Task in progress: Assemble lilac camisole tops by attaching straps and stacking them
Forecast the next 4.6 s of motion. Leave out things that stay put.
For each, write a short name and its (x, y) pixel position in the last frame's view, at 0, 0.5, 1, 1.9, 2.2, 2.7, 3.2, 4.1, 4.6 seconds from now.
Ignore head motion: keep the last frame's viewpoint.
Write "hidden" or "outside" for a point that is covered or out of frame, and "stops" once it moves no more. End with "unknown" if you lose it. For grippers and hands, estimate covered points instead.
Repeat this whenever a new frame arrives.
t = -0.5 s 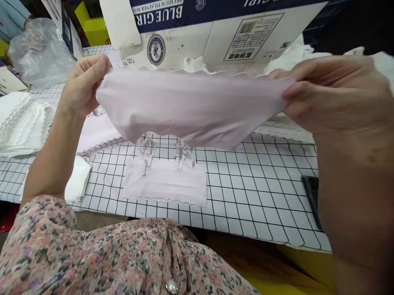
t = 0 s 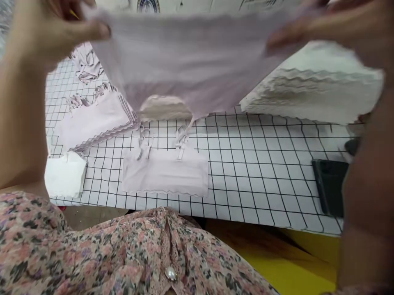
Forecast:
lilac camisole top: (182, 110) (178, 125) (169, 163) (164, 172) (167, 174) (169, 176) (167, 174) (169, 172) (170, 176)

